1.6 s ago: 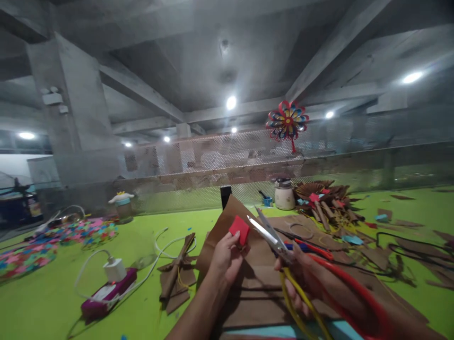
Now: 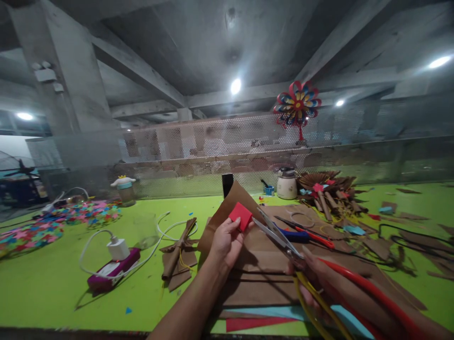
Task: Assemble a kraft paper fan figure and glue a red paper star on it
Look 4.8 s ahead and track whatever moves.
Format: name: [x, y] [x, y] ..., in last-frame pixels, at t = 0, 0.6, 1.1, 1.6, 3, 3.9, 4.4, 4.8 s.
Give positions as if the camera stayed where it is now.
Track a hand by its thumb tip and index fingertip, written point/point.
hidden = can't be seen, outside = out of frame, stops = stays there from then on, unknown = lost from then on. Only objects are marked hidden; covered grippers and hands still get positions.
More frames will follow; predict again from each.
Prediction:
large scissors with red and yellow handles: hidden [308, 270] [295, 263] [293, 263] [322, 224] [330, 225] stops
small folded red paper piece: [241, 216] [245, 218] [249, 220] [247, 219] [255, 227] [270, 228] [279, 236] [246, 270]
flat red paper squares: hidden hidden hidden hidden hidden [257, 234] [233, 212] [186, 259]
left hand: [241, 221]/[242, 212] [246, 221]/[247, 211] [250, 222]/[252, 214] [250, 222]/[251, 214] [256, 226]/[255, 234] [260, 226]/[267, 225] [229, 209]/[230, 205] [186, 250]/[185, 243]

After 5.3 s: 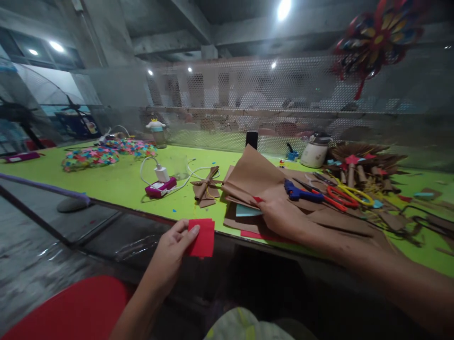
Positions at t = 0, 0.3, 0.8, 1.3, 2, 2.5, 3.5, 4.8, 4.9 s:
small folded red paper piece: [258, 200] [261, 190] [266, 184] [261, 195] [287, 177] [284, 180] [287, 175] [293, 178] [293, 178]
flat red paper squares: [201, 238] [235, 222] hidden hidden hidden hidden hidden hidden hidden
stack of kraft and blue paper sheets: [273, 192] [273, 184] [279, 178] [281, 190] [284, 202] stops
left hand: [203, 229]/[203, 227] [239, 214]/[235, 216] [252, 197]/[251, 193] [224, 201]/[221, 191] [278, 162]/[285, 172] [281, 172]/[281, 177] [288, 175]/[285, 178] [294, 177]/[290, 184] [294, 177]/[290, 184]
right hand: [268, 213]/[264, 215] [268, 202]/[267, 207] [266, 195]/[268, 203] [263, 212]/[264, 212] [287, 178]/[281, 184] [303, 170]/[300, 178] [298, 184]/[291, 181] [298, 179]/[293, 181] [300, 179]/[295, 185]

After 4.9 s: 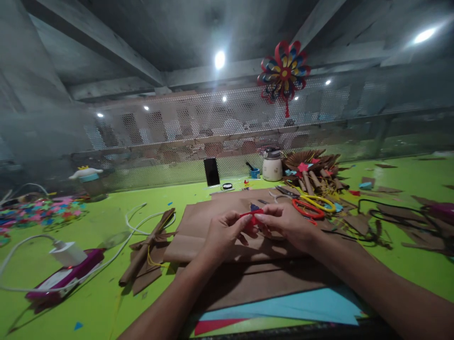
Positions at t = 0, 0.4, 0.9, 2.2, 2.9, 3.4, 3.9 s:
left hand: [252, 217]/[252, 224] [257, 222]/[254, 223] [252, 219]/[253, 223] [252, 221]/[255, 222] [244, 226]/[245, 228] [253, 226]/[258, 231] [262, 229]/[264, 235]
right hand: [258, 218]/[257, 224] [257, 216]/[261, 224] [256, 219]/[254, 224] [257, 218]/[263, 223] [260, 227]/[250, 210] [261, 228]/[257, 230] [254, 224]/[259, 225]

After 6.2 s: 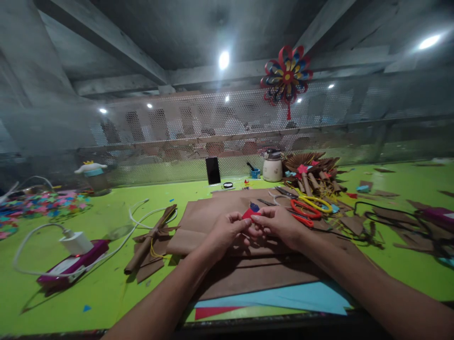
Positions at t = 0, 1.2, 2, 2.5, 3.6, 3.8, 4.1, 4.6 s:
right hand: [253, 218]/[255, 224] [265, 216]/[255, 206] [259, 219]/[257, 218] [259, 219]/[254, 213] [254, 219]/[259, 221] [254, 219]/[257, 221] [254, 218]/[258, 220] [255, 215]/[256, 217]

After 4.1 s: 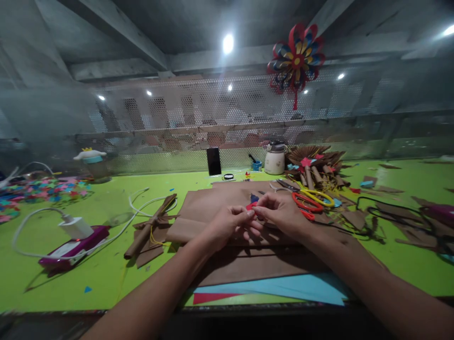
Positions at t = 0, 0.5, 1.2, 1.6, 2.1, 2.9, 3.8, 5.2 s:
left hand: [255, 212]/[258, 220] [256, 210]/[253, 219] [253, 208]/[250, 216] [252, 208]/[247, 215] [251, 216]/[250, 221] [258, 213]/[260, 223] [258, 214]/[255, 223] [252, 214]/[252, 214]
right hand: [254, 209]/[258, 211] [255, 206]/[256, 209] [254, 206]/[257, 213] [258, 202]/[257, 209] [263, 218]/[258, 216] [258, 208]/[260, 209] [256, 210]/[257, 213] [256, 215]/[255, 215]

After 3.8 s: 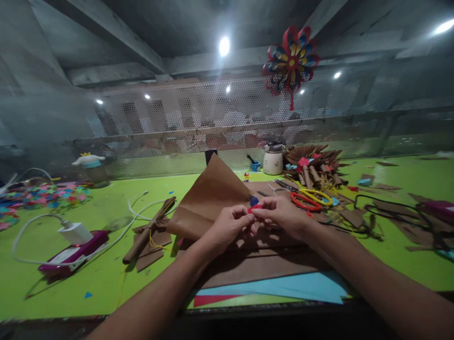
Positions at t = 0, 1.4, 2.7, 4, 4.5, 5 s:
large scissors with red and yellow handles: [307, 197] [307, 197] [307, 197] hidden [315, 185] [265, 218]
small folded red paper piece: [255, 209] [252, 213] [256, 218] [217, 186] [224, 192] [215, 185]
left hand: [257, 215]/[253, 224] [251, 215]/[250, 215] [258, 221]/[254, 227] [222, 191]/[220, 195] [228, 199]/[225, 203] [219, 191]/[219, 196]

